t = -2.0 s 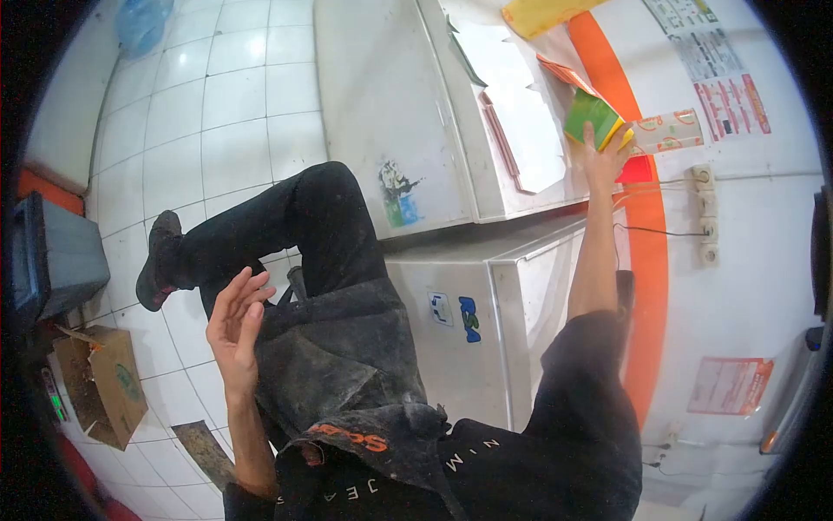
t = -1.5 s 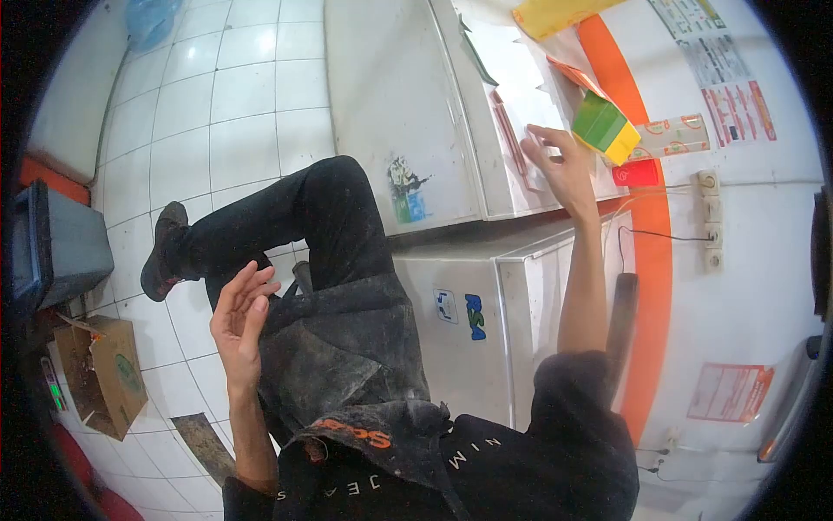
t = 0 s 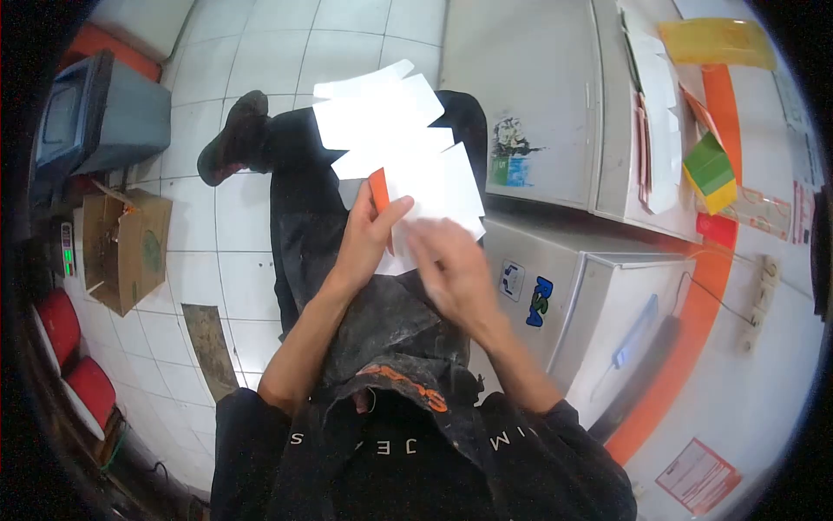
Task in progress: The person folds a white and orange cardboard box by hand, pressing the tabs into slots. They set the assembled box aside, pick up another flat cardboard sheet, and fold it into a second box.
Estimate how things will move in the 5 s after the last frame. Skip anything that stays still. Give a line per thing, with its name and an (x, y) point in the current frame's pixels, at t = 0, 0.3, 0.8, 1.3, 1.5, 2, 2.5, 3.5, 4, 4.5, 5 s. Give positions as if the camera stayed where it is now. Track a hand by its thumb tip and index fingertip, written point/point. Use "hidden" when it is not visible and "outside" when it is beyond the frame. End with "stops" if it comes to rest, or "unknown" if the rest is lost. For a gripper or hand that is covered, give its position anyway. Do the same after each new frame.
foldable cardboard box sheet, white inside with orange print: (401, 159) (412, 165) (410, 165) (410, 179) (407, 181) (419, 197) (410, 193) (414, 194) (425, 182) (431, 182) (441, 147)
left hand: (406, 200)/(395, 169) (425, 197)/(410, 178) (327, 160)/(359, 144) (389, 212)/(400, 197) (399, 220)/(407, 214) (422, 225)/(420, 221) (429, 245)/(429, 238) (432, 251)/(434, 243) (423, 246)/(424, 231) (432, 222)/(433, 214) (429, 189)/(428, 181)
right hand: (413, 251)/(414, 227) (468, 210)/(481, 180) (488, 200)/(488, 179) (511, 183)/(504, 163) (489, 194)/(500, 163) (459, 232)/(457, 226) (443, 239)/(445, 237) (450, 237)/(451, 239) (468, 235)/(466, 226) (448, 241)/(454, 251) (475, 204)/(472, 209)

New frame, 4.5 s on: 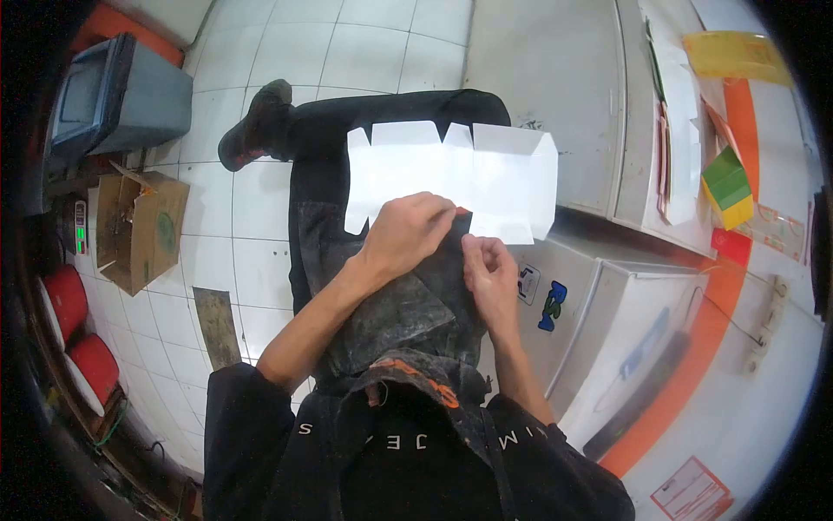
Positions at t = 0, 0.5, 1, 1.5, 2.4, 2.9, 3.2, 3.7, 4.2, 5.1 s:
foldable cardboard box sheet, white inside with orange print: (452, 180) (465, 146) (457, 140) (468, 144) (462, 151) (464, 146) (468, 143) (463, 142) stops
left hand: (452, 218)/(453, 211) (451, 185)/(450, 178) (478, 171)/(481, 172) (473, 196)/(475, 186) (473, 187)/(474, 185) (472, 184)/(475, 181) (472, 181)/(473, 184) (472, 193)/(470, 185) (470, 188)/(468, 182) (467, 179)/(464, 174)
right hand: (467, 239)/(472, 250) (496, 204)/(492, 209) (486, 187)/(498, 186) (502, 190)/(507, 192) (486, 191)/(497, 187) (484, 182)/(490, 181) (482, 187)/(506, 170) (485, 193)/(491, 181) (486, 185)/(484, 179) (501, 177)/(505, 176)

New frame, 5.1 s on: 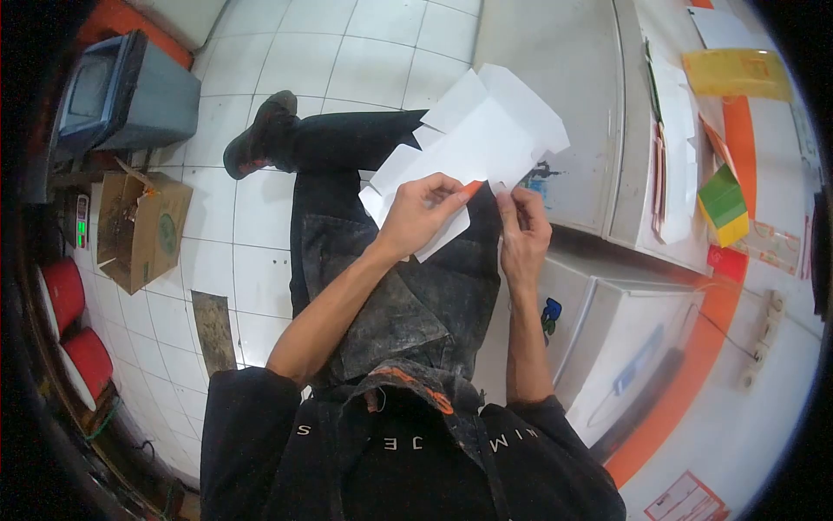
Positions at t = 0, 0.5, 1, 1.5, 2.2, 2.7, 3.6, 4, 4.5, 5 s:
foldable cardboard box sheet, white inside with orange print: (465, 156) (453, 165) (452, 164) (452, 164) (437, 167) (466, 179) (449, 175) (498, 156) (478, 170) (476, 170)
left hand: (467, 198)/(464, 192) (461, 195)/(467, 196) (458, 197)/(463, 197) (464, 206)/(471, 199) (465, 210)/(469, 192) (455, 176)/(451, 143) (444, 161)/(453, 148) (451, 170)/(455, 149) (430, 202)/(443, 166) (428, 220)/(433, 211)
right hand: (500, 196)/(503, 195) (474, 201)/(485, 197) (477, 210)/(483, 206) (482, 213)/(491, 213) (469, 235)/(469, 198) (515, 209)/(514, 197) (469, 179)/(510, 136) (454, 155)/(461, 129) (471, 203)/(470, 192) (485, 212)/(484, 209)

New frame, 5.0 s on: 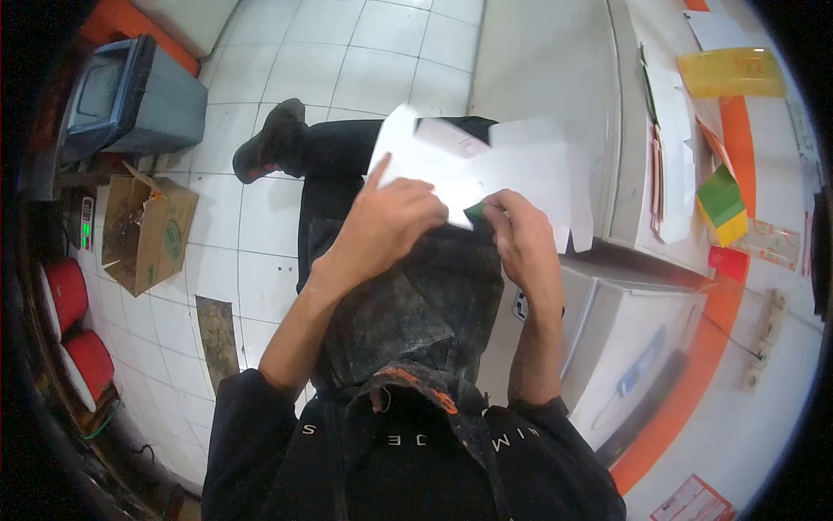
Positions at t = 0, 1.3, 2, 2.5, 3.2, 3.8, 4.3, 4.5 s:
foldable cardboard box sheet, white inside with orange print: (479, 173) (441, 201) (411, 203) (400, 197) (407, 164) (436, 158) (483, 187) (489, 165)
left hand: (434, 220)/(439, 212) (460, 199)/(465, 193) (449, 218)/(444, 199) (429, 221)/(423, 199) (441, 191)/(446, 181) (471, 214)/(472, 193) (469, 247)/(479, 231) (468, 237)/(476, 226)
right hand: (488, 214)/(488, 211) (486, 215)/(486, 207) (479, 219)/(481, 213) (473, 220)/(475, 214) (450, 227)/(446, 190) (465, 214)/(481, 187) (518, 215)/(500, 217) (513, 218)/(502, 224)

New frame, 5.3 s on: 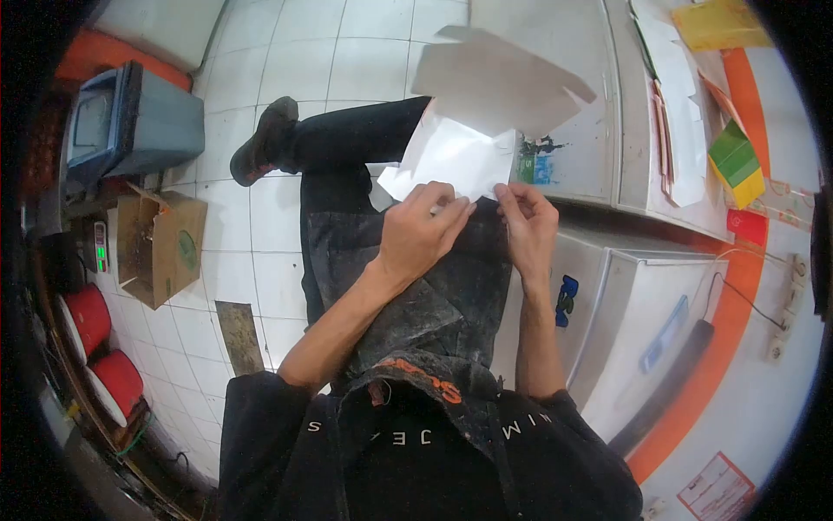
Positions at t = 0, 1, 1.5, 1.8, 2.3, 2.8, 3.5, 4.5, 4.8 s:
foldable cardboard box sheet, white inside with orange print: (471, 130) (418, 155) (407, 161) (393, 170) (412, 130) (387, 147) (414, 132) (419, 180) (413, 179)
left hand: (467, 211)/(463, 202) (450, 217)/(453, 209) (449, 214)/(450, 202) (437, 201)/(442, 189) (449, 208)/(457, 172) (460, 206)/(458, 188) (453, 166)/(457, 158) (482, 232)/(489, 221) (473, 231)/(478, 220)
right hand: (499, 189)/(497, 192) (467, 206)/(469, 216) (464, 208)/(459, 208) (447, 222)/(448, 204) (468, 199)/(473, 170) (475, 200)/(475, 181) (463, 198)/(476, 160) (511, 214)/(520, 203) (508, 208)/(510, 199)

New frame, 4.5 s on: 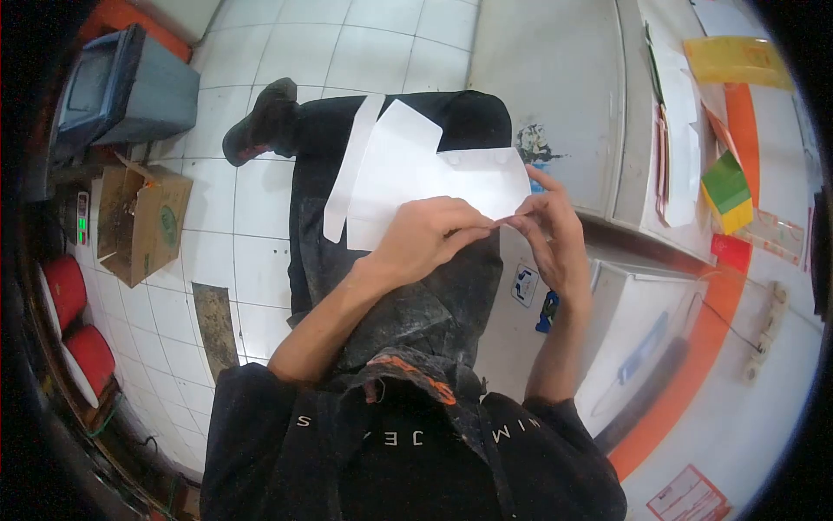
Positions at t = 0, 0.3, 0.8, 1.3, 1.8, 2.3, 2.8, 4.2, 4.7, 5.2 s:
foldable cardboard box sheet, white inside with orange print: (423, 176) (416, 174) (401, 189) (397, 186) (396, 202) (384, 195) (394, 195) (402, 167) (500, 134) (777, 250)
left hand: (481, 234)/(489, 224) (472, 233)/(478, 221) (474, 217)/(473, 201) (469, 199)/(479, 187) (452, 176)/(455, 173) (444, 179)/(451, 168) (443, 186)/(449, 173) (432, 215)/(441, 201) (460, 252)/(475, 252) (400, 179)/(407, 158)
right hand: (512, 219)/(521, 209) (508, 213)/(510, 204) (482, 214)/(489, 195) (475, 207)/(490, 178) (466, 206)/(490, 188) (454, 199)/(460, 191) (463, 193)/(465, 197) (515, 186)/(473, 183) (586, 194)/(518, 169) (769, 245)/(786, 287)

